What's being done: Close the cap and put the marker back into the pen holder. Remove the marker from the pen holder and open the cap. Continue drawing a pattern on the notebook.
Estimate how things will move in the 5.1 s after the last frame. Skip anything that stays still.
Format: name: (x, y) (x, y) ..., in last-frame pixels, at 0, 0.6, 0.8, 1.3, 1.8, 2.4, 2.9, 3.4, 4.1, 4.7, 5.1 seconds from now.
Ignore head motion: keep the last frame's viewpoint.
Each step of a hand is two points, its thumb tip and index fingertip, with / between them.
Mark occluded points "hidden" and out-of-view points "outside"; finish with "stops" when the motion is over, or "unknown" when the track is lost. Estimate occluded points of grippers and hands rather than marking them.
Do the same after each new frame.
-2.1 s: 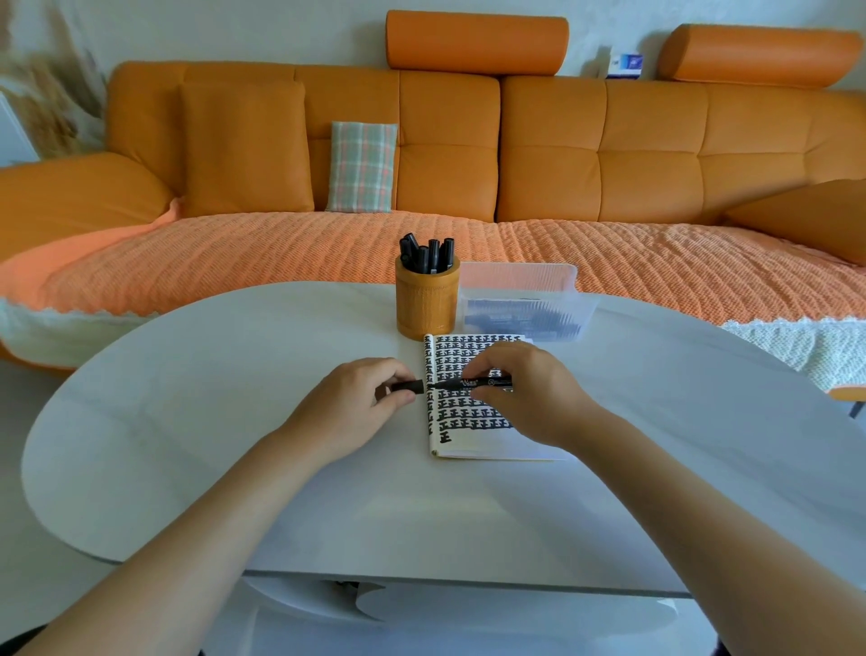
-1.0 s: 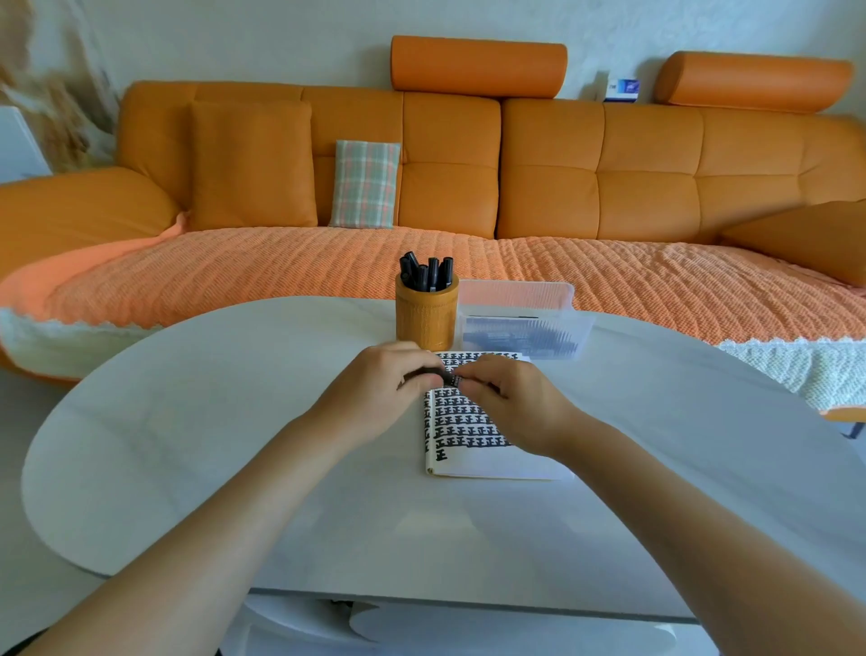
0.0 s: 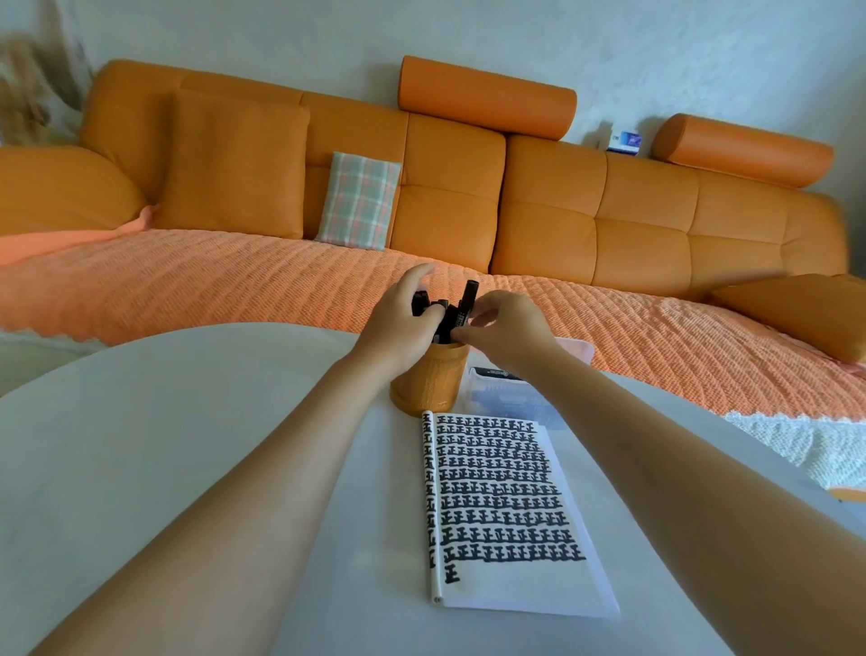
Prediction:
black marker: hidden hidden hidden hidden hidden (530, 365) (532, 395) (535, 410) (473, 463) (511, 437) (537, 490)
black marker cap: hidden hidden hidden hidden hidden (513, 354) (494, 388) (516, 392) (449, 468) (385, 498) (396, 533)
left hand: (441, 297)/(434, 259) (456, 305)/(466, 294) (464, 306)/(467, 270) (477, 346)/(445, 275) (487, 348)/(445, 270) (514, 357)/(516, 344) (493, 385)/(498, 376) (468, 462)/(476, 415) (437, 466)/(431, 479) (391, 502)/(403, 485) (403, 540)/(416, 507)
right hand: (452, 326)/(467, 312) (511, 351)/(493, 351) (508, 373)/(495, 379) (500, 373)/(491, 379) (505, 372)/(484, 380) (547, 369)/(534, 367) (560, 415)/(561, 394) (528, 412)/(511, 416) (472, 473)/(469, 462) (520, 438)/(512, 451) (548, 485)/(505, 452)

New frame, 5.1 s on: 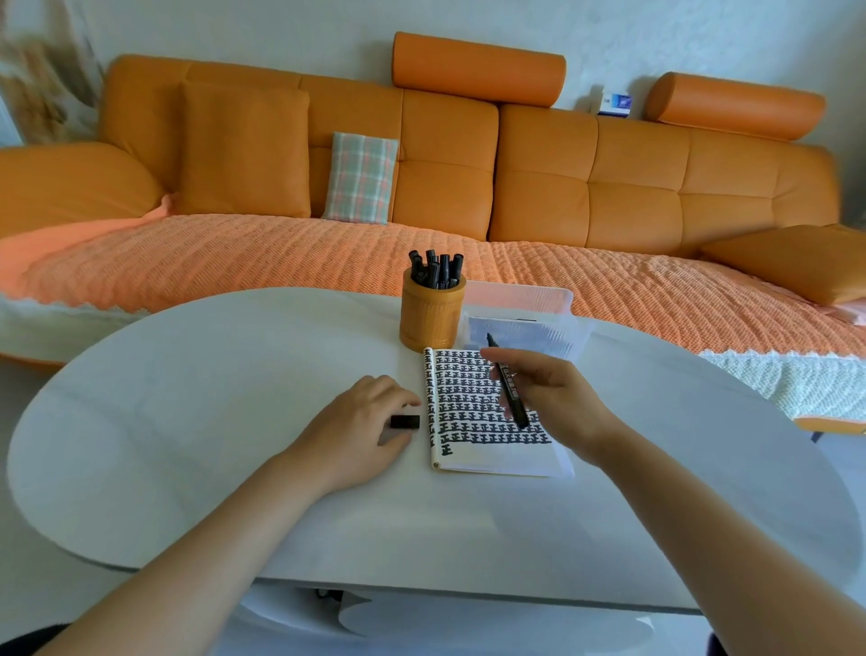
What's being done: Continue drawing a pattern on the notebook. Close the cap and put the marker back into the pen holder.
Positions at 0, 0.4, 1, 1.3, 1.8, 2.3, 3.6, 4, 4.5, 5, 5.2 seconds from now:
black marker: (509, 387) (511, 412) (511, 433) (509, 440) (513, 438) (511, 441) (485, 388) (474, 400) (471, 385) (479, 331) (492, 282)
black marker cap: (403, 422) (413, 420) (413, 420) (413, 420) (413, 420) (413, 420) (419, 393) (428, 399) (440, 383) (455, 318) (485, 245)
left hand: (409, 429)/(418, 407) (434, 493)/(448, 456) (438, 503)/(456, 460) (438, 497)/(456, 460) (436, 496)/(456, 462) (438, 494)/(457, 459) (430, 404)/(427, 386) (440, 409)/(438, 394) (457, 390)/(455, 386) (467, 329)/(467, 301) (442, 269)/(436, 235)
right hand: (517, 385)/(483, 359) (485, 414)/(473, 403) (467, 442)/(483, 443) (469, 448)/(484, 447) (472, 448)/(484, 448) (468, 453)/(479, 451) (481, 396)/(475, 379) (473, 406)/(464, 391) (475, 394)/(472, 390) (485, 331)/(470, 337) (489, 276)/(486, 267)

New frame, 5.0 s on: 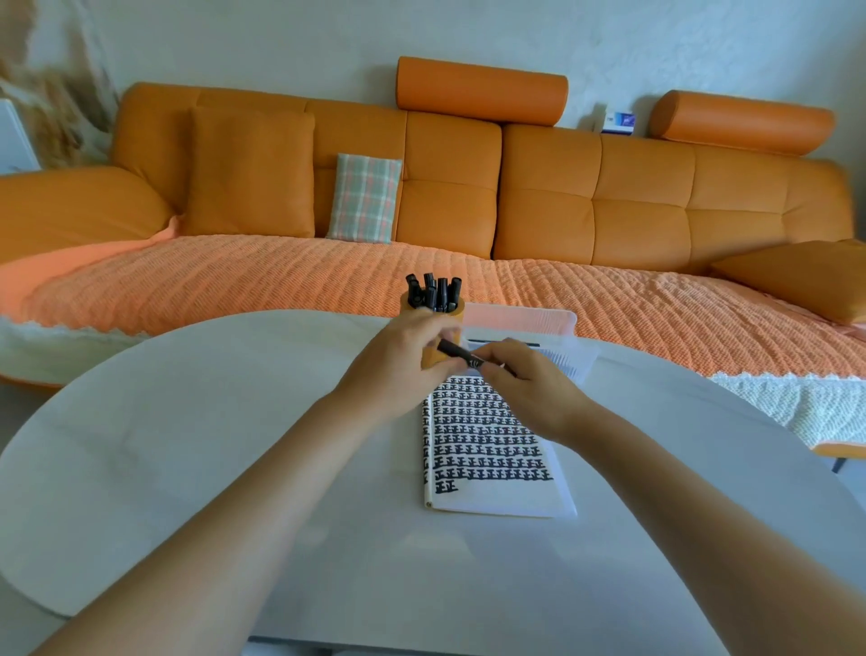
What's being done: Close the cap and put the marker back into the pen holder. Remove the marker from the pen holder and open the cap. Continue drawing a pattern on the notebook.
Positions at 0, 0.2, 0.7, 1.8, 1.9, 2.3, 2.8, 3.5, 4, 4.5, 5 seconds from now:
black marker: (476, 361) (490, 309) (446, 289) hidden hidden hidden hidden hidden hidden hidden hidden
black marker: hidden hidden hidden hidden hidden hidden (490, 303) (519, 334) (478, 390) (465, 405) (502, 386)
black marker cap: (451, 348) (483, 271) (450, 270) hidden hidden hidden hidden hidden hidden hidden hidden
black marker cap: hidden hidden hidden hidden hidden hidden (485, 300) (480, 330) (458, 388) (445, 405) (403, 425)
left hand: (463, 359)/(463, 330) (438, 295)/(432, 261) (434, 297)/(418, 256) (460, 289)/(462, 268) (460, 292)/(454, 276) (463, 299)/(446, 270) (462, 283)/(445, 245) (484, 334)/(485, 317) (461, 397)/(463, 384) (442, 405)/(451, 421) (411, 425)/(417, 418)
right hand: (482, 361)/(466, 367) (486, 303)/(483, 294) (441, 297)/(445, 293) (496, 342)/(480, 344) (494, 342)/(481, 346) (485, 340)/(487, 345) (484, 310)/(483, 300) (550, 331)/(534, 322) (480, 388)/(481, 404) (468, 406)/(465, 401) (510, 386)/(487, 353)

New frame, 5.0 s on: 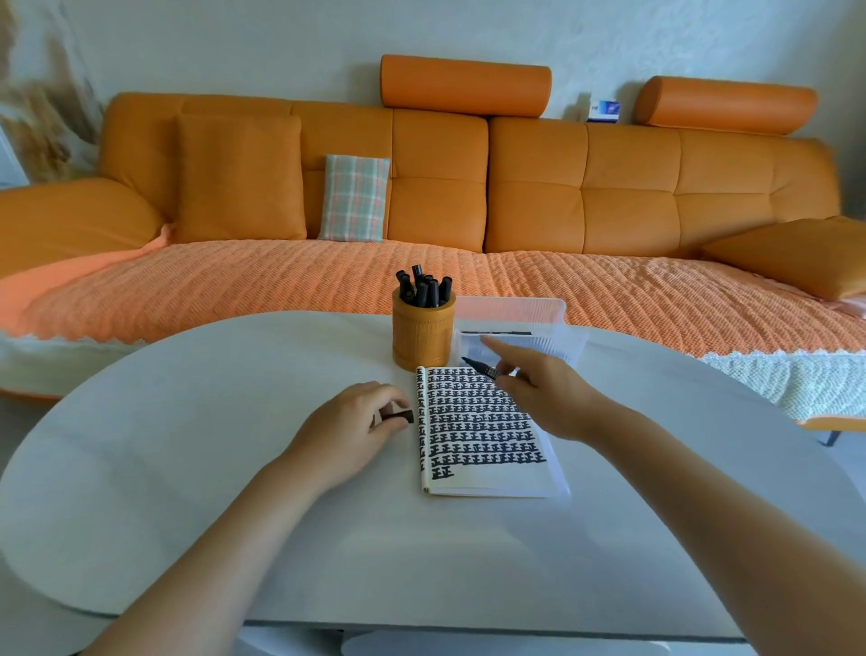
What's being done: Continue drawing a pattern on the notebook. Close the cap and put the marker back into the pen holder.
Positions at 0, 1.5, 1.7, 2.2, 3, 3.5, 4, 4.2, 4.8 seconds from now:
black marker: (492, 373) (509, 458) (509, 460) (512, 460) (525, 433) (514, 394) (476, 390) (471, 394) (459, 405)
black marker cap: (398, 417) (397, 430) (397, 430) (397, 430) (397, 430) (397, 430) (406, 408) (414, 405) (425, 405)
left hand: (405, 416)/(412, 409) (436, 527)/(451, 488) (435, 524)/(450, 490) (437, 522)/(449, 489) (438, 521)/(453, 485) (408, 416)/(416, 398) (413, 412)/(414, 407) (422, 411)/(424, 404) (427, 402)/(436, 407)
right hand: (501, 373)/(477, 342) (466, 468)/(480, 470) (470, 469)/(485, 470) (471, 471)/(485, 472) (475, 444)/(492, 447) (508, 386)/(479, 370) (475, 393)/(468, 381) (471, 397)/(463, 386) (462, 415)/(455, 393)

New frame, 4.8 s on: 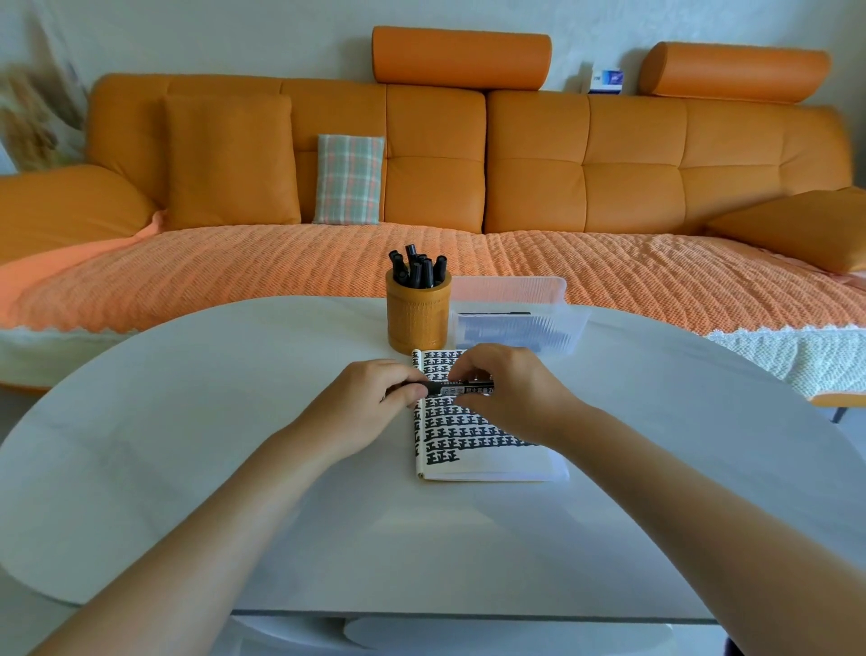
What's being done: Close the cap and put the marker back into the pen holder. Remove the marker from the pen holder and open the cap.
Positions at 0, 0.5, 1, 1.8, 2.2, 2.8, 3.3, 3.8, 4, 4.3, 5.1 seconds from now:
black marker: (455, 388) (452, 377) (460, 273) (437, 267) hidden hidden hidden hidden hidden hidden hidden
black marker: hidden hidden hidden hidden hidden hidden (488, 278) (503, 276) (503, 291) (471, 318) (484, 383)
black marker cap: (419, 388) (427, 376) (441, 258) (439, 255) hidden hidden hidden hidden hidden hidden hidden
black marker cap: hidden hidden hidden hidden hidden hidden (484, 274) (468, 280) (469, 290) (450, 319) (391, 382)
left hand: (421, 386)/(431, 391) (425, 378)/(434, 373) (410, 293)/(418, 263) (418, 264)/(414, 229) (447, 247)/(440, 225) (450, 255)/(450, 240) (451, 246)/(441, 225) (476, 288)/(479, 257) (473, 292)/(472, 284) (458, 327)/(456, 315) (396, 383)/(394, 390)
right hand: (458, 399)/(450, 376) (448, 381)/(449, 387) (462, 273)/(454, 269) (436, 272)/(441, 263) (487, 262)/(462, 249) (489, 311)/(485, 317) (492, 288)/(484, 278) (531, 273)/(507, 267) (529, 291)/(507, 289) (469, 318)/(474, 334) (478, 382)/(498, 403)

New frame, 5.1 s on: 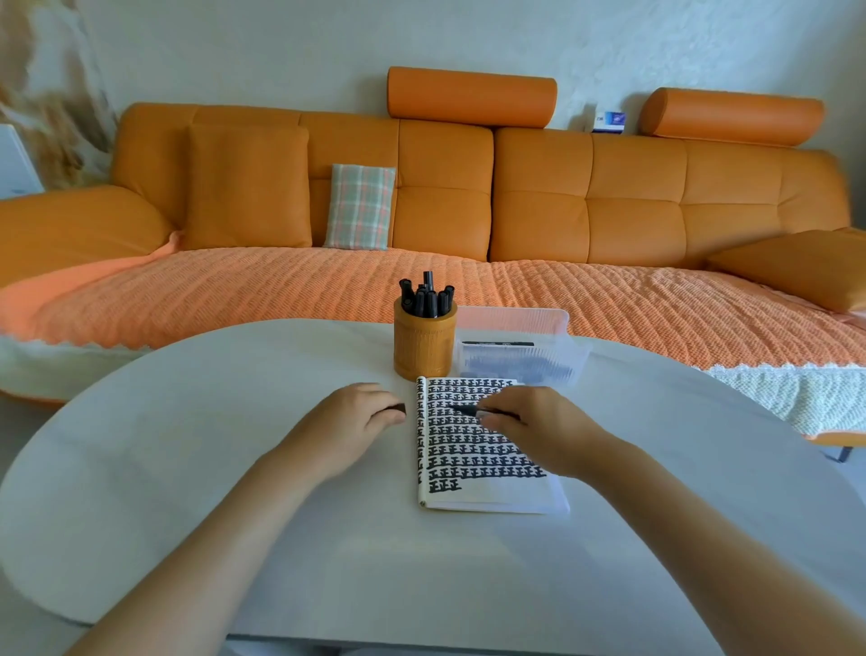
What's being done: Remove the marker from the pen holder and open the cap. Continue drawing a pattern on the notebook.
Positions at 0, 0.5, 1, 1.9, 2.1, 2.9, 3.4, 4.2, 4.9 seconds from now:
black marker: (487, 413) (500, 429) (519, 445) (516, 478) (520, 478) (521, 479) (531, 448) (500, 400) (471, 423)
black marker cap: (396, 408) (396, 445) (395, 450) (395, 450) (395, 450) (395, 450) (395, 450) (402, 435) (429, 423)
left hand: (402, 410)/(399, 416) (408, 445)/(410, 438) (448, 524)/(457, 502) (444, 527)/(460, 504) (444, 528)/(460, 506) (445, 529)/(461, 504) (444, 527)/(463, 502) (405, 436)/(402, 432) (428, 430)/(429, 419)
right hand: (481, 411)/(500, 433) (515, 424)/(475, 403) (498, 456)/(479, 440) (479, 487)/(491, 487) (481, 485)/(497, 486) (478, 489)/(489, 492) (487, 456)/(498, 455) (501, 408)/(502, 385) (471, 426)/(463, 415)

